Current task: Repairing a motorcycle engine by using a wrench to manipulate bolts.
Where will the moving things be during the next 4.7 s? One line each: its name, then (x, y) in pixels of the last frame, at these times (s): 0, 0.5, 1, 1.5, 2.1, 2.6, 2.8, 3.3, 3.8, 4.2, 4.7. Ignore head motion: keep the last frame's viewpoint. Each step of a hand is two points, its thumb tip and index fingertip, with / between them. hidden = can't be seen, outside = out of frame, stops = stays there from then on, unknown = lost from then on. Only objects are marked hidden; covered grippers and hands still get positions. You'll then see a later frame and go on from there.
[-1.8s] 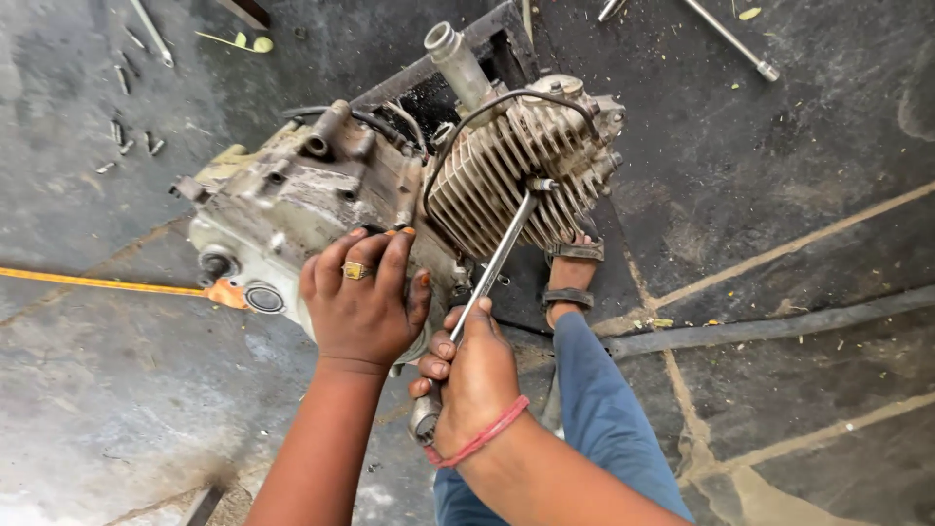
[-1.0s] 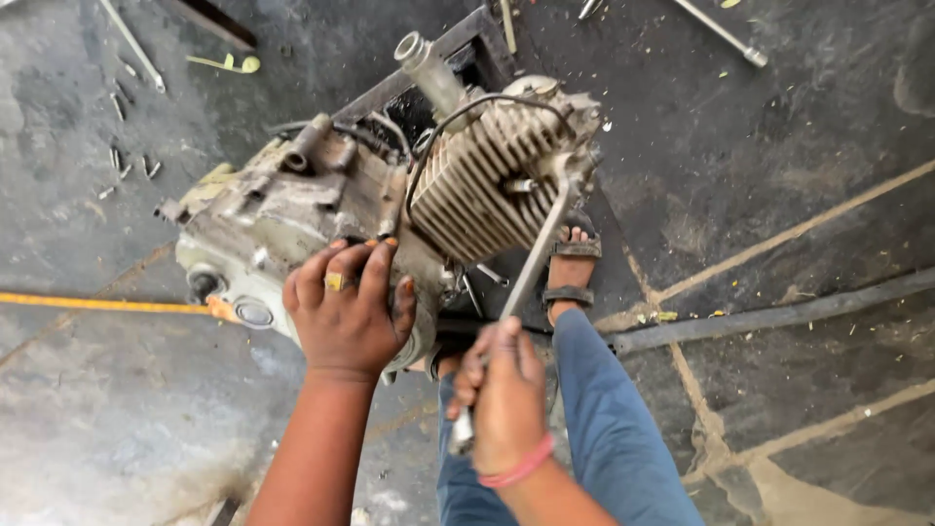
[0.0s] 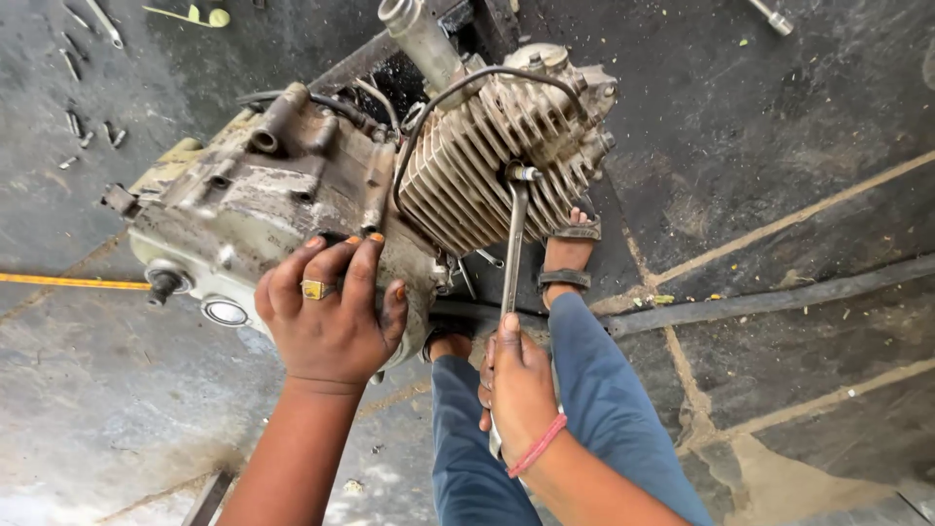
long offset ring wrench: (510, 292) (523, 266) (519, 247) (522, 260) (523, 241) (473, 286) (473, 288) (444, 310) (513, 297) (610, 191) (498, 238)
left hand: (398, 276)/(375, 240) (521, 174)/(472, 60) (515, 175)/(465, 79) (366, 220)/(325, 187) (361, 227)/(327, 190) (341, 232)/(311, 204) (339, 232)/(313, 211) (327, 233)/(299, 213) (326, 236)/(304, 221) stops
right hand: (513, 317)/(494, 360) (509, 313)/(491, 371) (505, 320)/(490, 375) (511, 305)/(493, 344) (494, 319)/(496, 345) (483, 319)/(469, 351) (502, 319)/(480, 357) (518, 335)/(496, 369) (573, 305)/(552, 340) (636, 213)/(636, 259) (515, 291)/(540, 301)

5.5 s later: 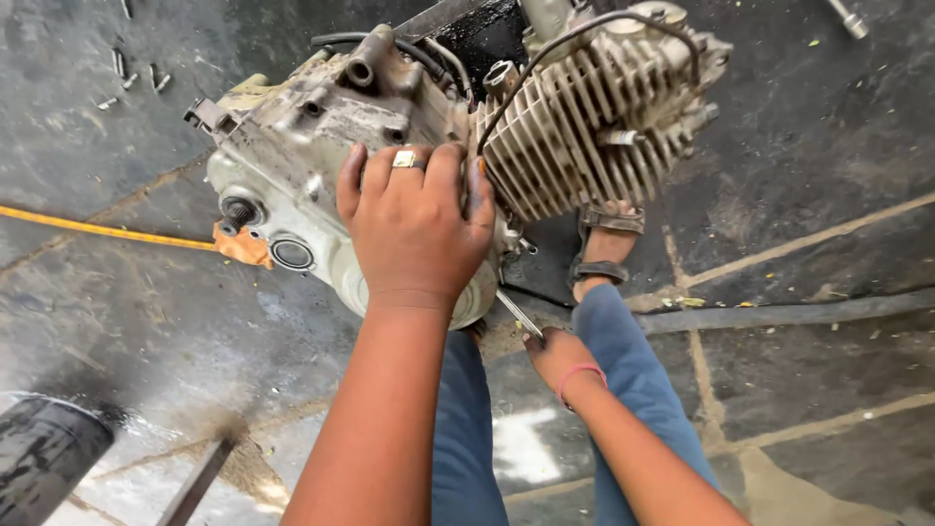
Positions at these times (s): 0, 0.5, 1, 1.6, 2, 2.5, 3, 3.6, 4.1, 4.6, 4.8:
long offset ring wrench: (523, 319) (533, 263) stops
shorter steel ring wrench: hidden hidden hidden (585, 316) (534, 341) (593, 318) (820, 156) (756, 166) (780, 134) (926, 103) outside
right hand: (530, 328)/(545, 340) (526, 322)/(516, 312) (512, 297)/(512, 295) (566, 376)/(561, 373) (498, 393)/(492, 380) (553, 369)/(549, 362) (781, 230)/(752, 226) (782, 227)/(778, 234) (810, 206)/(795, 155) (934, 203)/(915, 114) outside

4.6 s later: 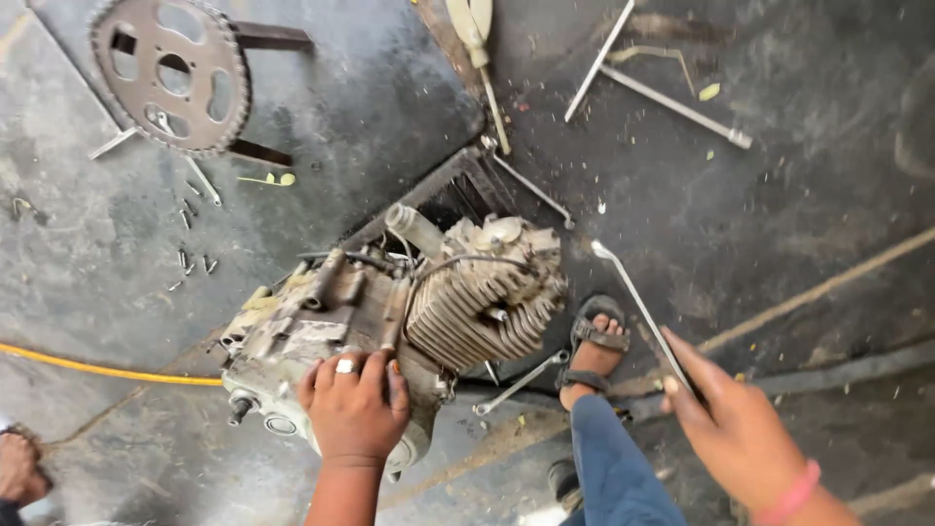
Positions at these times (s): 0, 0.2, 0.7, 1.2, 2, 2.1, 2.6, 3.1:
shorter steel ring wrench: (649, 321) (609, 313) (531, 287) (485, 318) (645, 368) (521, 426) (437, 426) (432, 500)
left hand: (386, 365)/(379, 350) (388, 368)/(379, 353) (384, 365)/(375, 355) (368, 373)/(358, 361) (338, 514)/(328, 482) outside/(311, 512) (355, 429)/(361, 419) (344, 492)/(342, 480)
right hand: (658, 385)/(650, 325) (639, 377)/(628, 295) (585, 343)/(555, 300) (524, 401)/(512, 345) (642, 436)/(636, 456) (506, 488)/(514, 492) (447, 472)/(450, 491) outside

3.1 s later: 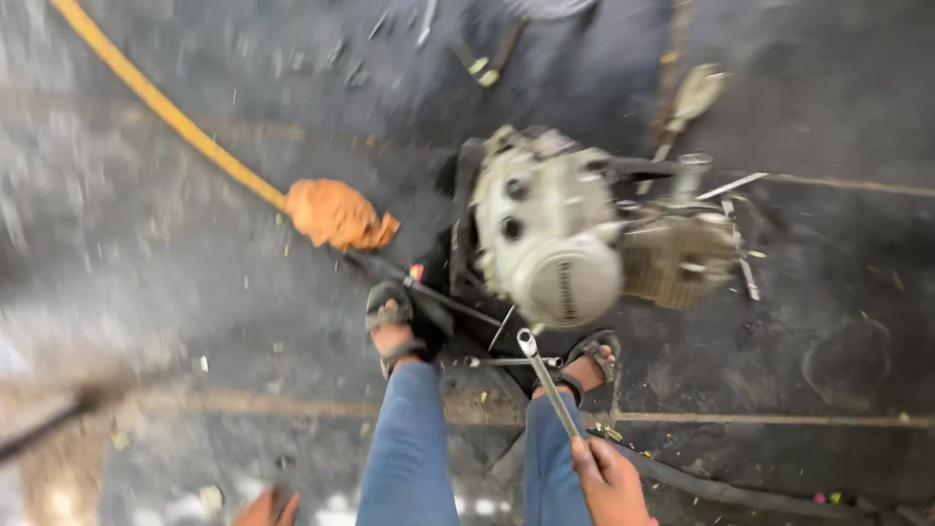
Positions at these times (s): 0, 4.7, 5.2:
shorter steel ring wrench: (554, 394) (610, 495) (579, 405)
right hand: (579, 439)/(578, 455) (580, 509)/(550, 520) (540, 420)/(507, 419)

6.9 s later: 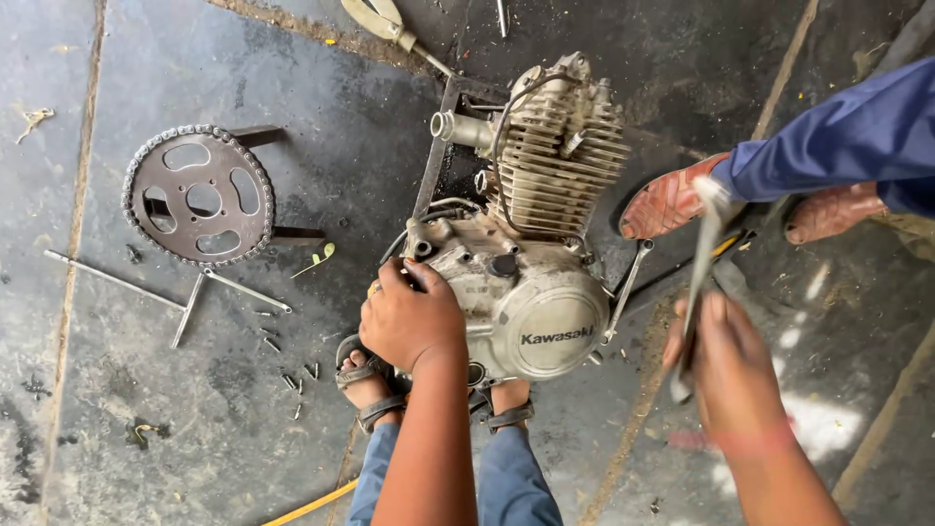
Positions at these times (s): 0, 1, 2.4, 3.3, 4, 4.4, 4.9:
shorter steel ring wrench: (695, 292) (566, 214) (561, 217) (597, 191) (525, 185) (677, 252) (595, 374)
right hand: (707, 311)/(679, 307) (570, 226)/(551, 233) (554, 228)/(538, 243) (611, 217)/(598, 243) (523, 193)/(508, 205) (651, 309)/(623, 326) (595, 384)/(599, 405)

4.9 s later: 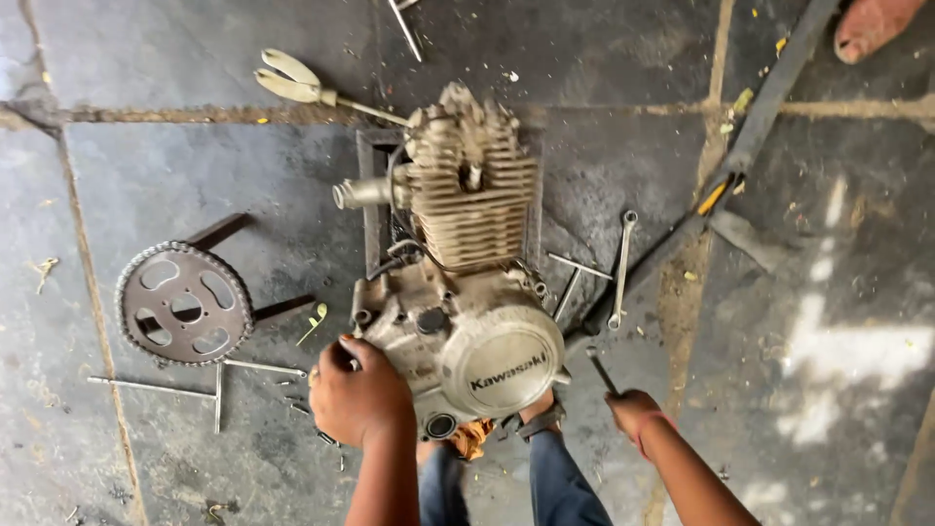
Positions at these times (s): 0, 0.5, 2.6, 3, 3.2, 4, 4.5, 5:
long offset ring wrench: (622, 270) (622, 270) (711, 313) (540, 200) (521, 207) (533, 206) (688, 57) (624, 152)
shorter steel ring wrench: (605, 378) (574, 320) hidden hidden hidden hidden hidden hidden
left hand: (349, 339)/(343, 347) (360, 331)/(355, 342) (276, 321)/(259, 344) (292, 320)/(264, 340) (294, 323)/(264, 342) (293, 314)/(273, 335) (297, 315)/(265, 332) (292, 322)/(264, 339)
right hand: (607, 389)/(615, 410) (580, 366)/(574, 369) (718, 360)/(724, 326) (611, 262)/(568, 187) (595, 263)/(549, 199) (592, 265)/(575, 211) (686, 252)/(669, 197) (623, 223)/(608, 206)

